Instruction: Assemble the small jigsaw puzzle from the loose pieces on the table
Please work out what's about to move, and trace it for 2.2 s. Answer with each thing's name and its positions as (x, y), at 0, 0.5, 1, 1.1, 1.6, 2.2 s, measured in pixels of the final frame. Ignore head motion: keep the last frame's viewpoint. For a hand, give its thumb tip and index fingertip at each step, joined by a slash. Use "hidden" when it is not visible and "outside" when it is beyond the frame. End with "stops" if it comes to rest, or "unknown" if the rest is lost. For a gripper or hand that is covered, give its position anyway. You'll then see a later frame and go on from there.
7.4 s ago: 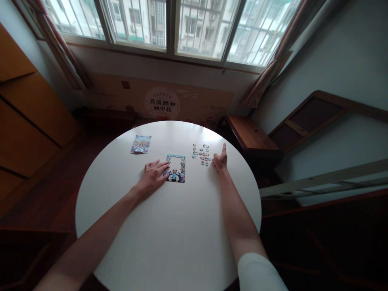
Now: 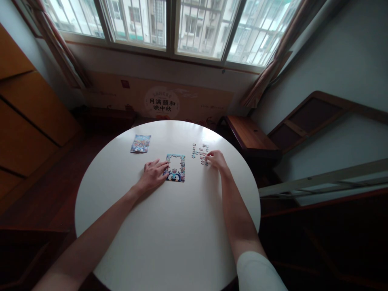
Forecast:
small jigsaw piece: (206, 157) (206, 157) (205, 157) (204, 156) (192, 158) (174, 167)
right hand: (206, 157)/(207, 156) (205, 159)/(206, 157) (205, 158)/(206, 157) (204, 156)/(205, 154) (192, 158)/(192, 157) (173, 166)/(174, 165)

